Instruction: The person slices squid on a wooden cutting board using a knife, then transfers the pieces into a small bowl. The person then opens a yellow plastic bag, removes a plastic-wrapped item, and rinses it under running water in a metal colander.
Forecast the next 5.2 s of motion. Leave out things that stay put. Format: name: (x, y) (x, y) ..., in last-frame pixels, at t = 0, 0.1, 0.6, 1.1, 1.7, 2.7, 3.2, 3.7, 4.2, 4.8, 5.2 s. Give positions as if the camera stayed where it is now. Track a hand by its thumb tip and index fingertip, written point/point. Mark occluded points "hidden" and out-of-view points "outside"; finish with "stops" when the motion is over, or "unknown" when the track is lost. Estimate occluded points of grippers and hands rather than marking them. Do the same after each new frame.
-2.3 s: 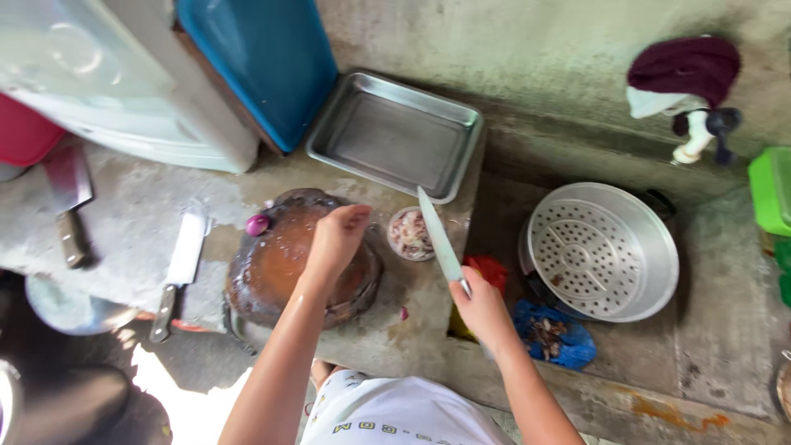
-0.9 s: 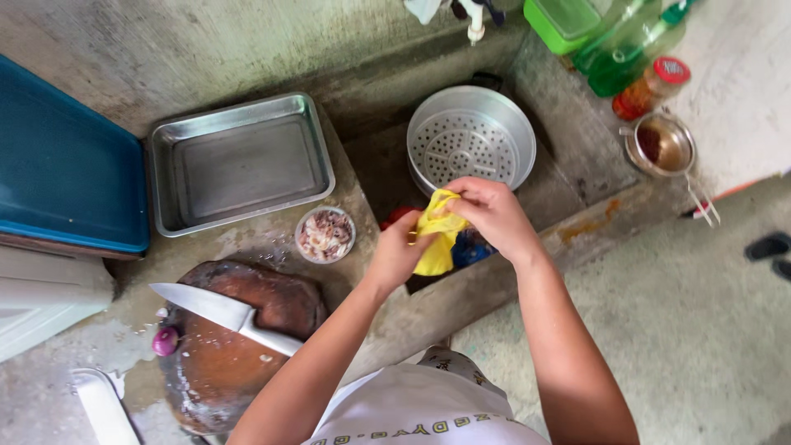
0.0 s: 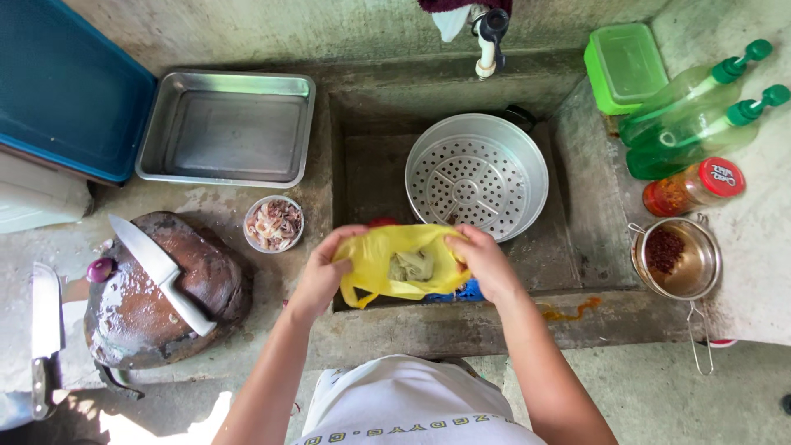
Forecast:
yellow plastic bag: (399, 262) (404, 277) (403, 249) (411, 203) (432, 224) (424, 257) (417, 230) (423, 229) (384, 252) (367, 287) (367, 287)
clear plastic shrimp bag: (412, 266) (407, 276) (403, 254) hidden hidden hidden (441, 233) (438, 224) (490, 200) (492, 165) (481, 164)
bunch of raw shrimp: hidden hidden hidden hidden hidden hidden hidden hidden (490, 203) (497, 174) (496, 188)
left hand: (353, 270)/(366, 234) (351, 279)/(369, 254) (366, 240)/(382, 231) (405, 206)/(419, 179) (420, 241)/(434, 187) (451, 199)/(459, 193) (377, 195)/(387, 191) (384, 221)/(395, 182) (344, 280)/(339, 260) (450, 214)/(441, 162) (470, 121)/(472, 131)
right hand: (445, 241)/(441, 242) (434, 262)/(434, 265) (454, 221)/(461, 209) (438, 233)/(432, 206) (467, 237)/(453, 223) (421, 256)/(409, 263) (454, 221)/(435, 219) (438, 235)/(428, 223) (517, 190)/(498, 178) (533, 152)/(508, 141) (518, 154)/(520, 152)

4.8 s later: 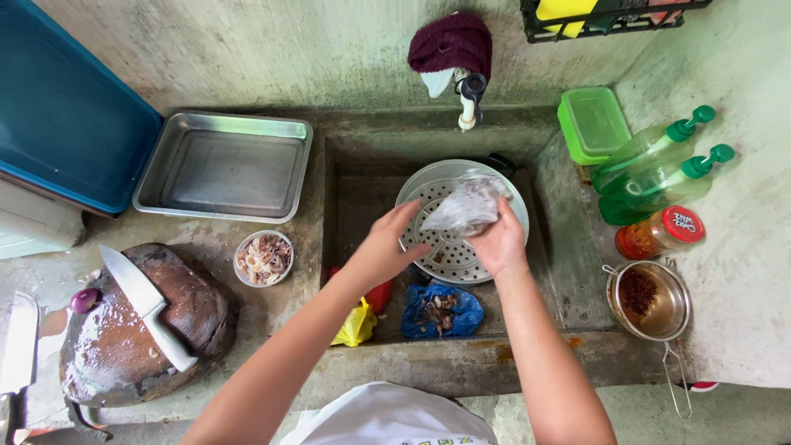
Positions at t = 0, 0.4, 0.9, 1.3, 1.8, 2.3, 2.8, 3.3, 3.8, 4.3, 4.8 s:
clear plastic shrimp bag: (467, 206) (458, 205) (446, 205) (443, 204) (364, 207) (356, 225) (357, 229) (426, 233) (445, 214) stops
bunch of raw shrimp: (472, 215) (472, 228) (446, 218) (443, 215) hidden hidden hidden hidden hidden (439, 223) (438, 219)
left hand: (426, 251)/(419, 202) (447, 166)/(449, 175) (429, 180)/(425, 169) (414, 177)/(425, 178) (343, 198)/(351, 198) (330, 219)/(337, 219) (337, 217)/(344, 219) (413, 214)/(421, 207) (436, 231)/(428, 192) (437, 194)/(437, 193) (426, 199)/(423, 195)
right hand: (504, 196)/(482, 185) (491, 197)/(495, 194) (487, 192)/(490, 192) (489, 204)/(485, 192) (443, 265)/(435, 248) (422, 255)/(419, 259) (445, 288)/(446, 287) (442, 233)/(440, 221) (456, 202)/(451, 195) (468, 213)/(466, 203) (448, 201)/(447, 184)

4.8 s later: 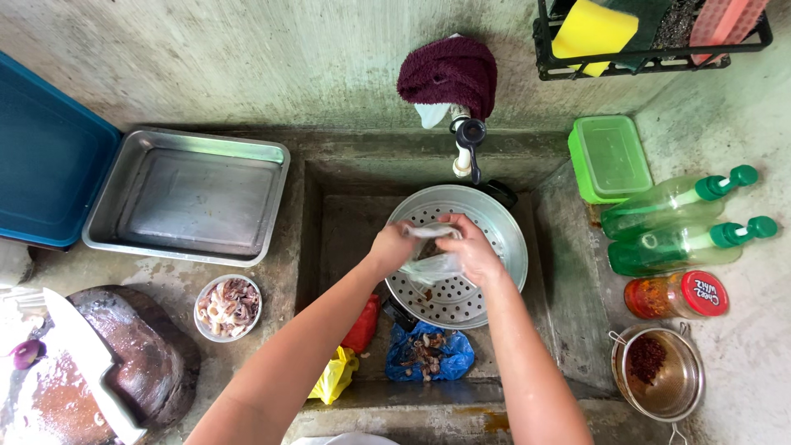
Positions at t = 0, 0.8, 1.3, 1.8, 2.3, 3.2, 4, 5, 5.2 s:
clear plastic shrimp bag: (431, 253) (432, 243) (428, 245) (428, 246) (429, 228) (430, 232) (431, 215) (424, 353) (424, 353)
bunch of raw shrimp: (430, 260) (430, 247) (426, 253) (427, 251) (426, 244) (426, 275) (427, 268) stops
left hand: (417, 236)/(414, 229) (420, 221)/(424, 217) (418, 218)/(419, 208) (401, 224)/(400, 223) (412, 216)/(409, 203) (422, 219)/(425, 214) (413, 216)/(414, 203) (407, 263)/(415, 248) (437, 207)/(445, 200)
right hand: (441, 242)/(441, 222) (451, 218)/(444, 221) (443, 229)/(445, 222) (442, 226)/(437, 212) (450, 217)/(444, 207) (444, 218)/(440, 206) (451, 215)/(449, 202) (483, 196)/(514, 161) (478, 158)/(483, 125)

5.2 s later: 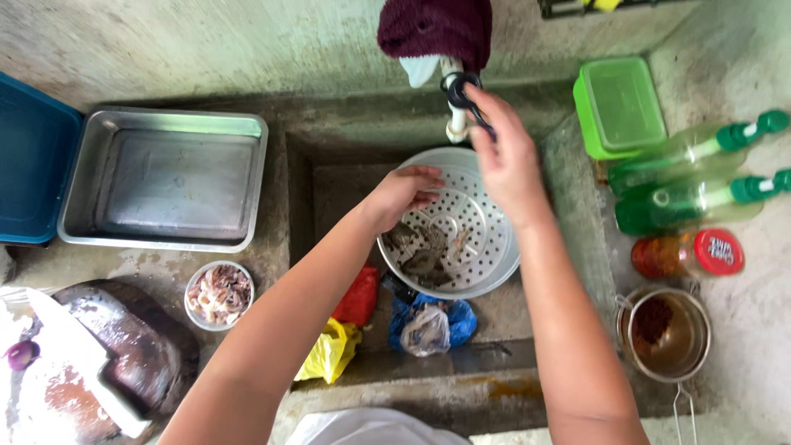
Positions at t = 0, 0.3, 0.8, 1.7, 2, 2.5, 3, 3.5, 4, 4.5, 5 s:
round metal colander: (449, 224) (449, 224) (449, 224) (453, 229) (452, 224) (466, 223) stops
left hand: (430, 181)/(438, 173) (444, 159)/(448, 153) (435, 185)/(437, 188) (398, 260)/(373, 251) (392, 264)/(382, 247) (388, 211)/(389, 199) (427, 190)/(432, 178) (447, 179)/(449, 167) (442, 177)/(437, 178) (455, 160)/(456, 163) (454, 162)/(460, 160)
right hand: (471, 126)/(475, 88) (459, 129)/(460, 119) (439, 175)/(431, 175) (445, 163)/(440, 154) (438, 172)/(433, 166) (433, 176)/(430, 174) (433, 172)/(428, 169) (451, 157)/(445, 153) (452, 157)/(443, 154) (457, 151)/(450, 143) (469, 158)/(459, 153)

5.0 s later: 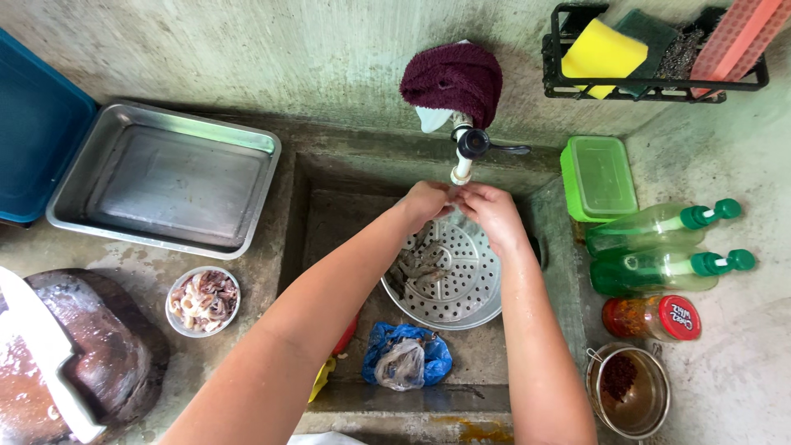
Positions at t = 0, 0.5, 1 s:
left hand: (449, 196)/(455, 194) (437, 205)/(444, 198) (414, 230)/(410, 239)
right hand: (466, 194)/(456, 188) (453, 192)/(448, 183) (490, 194)/(508, 170)

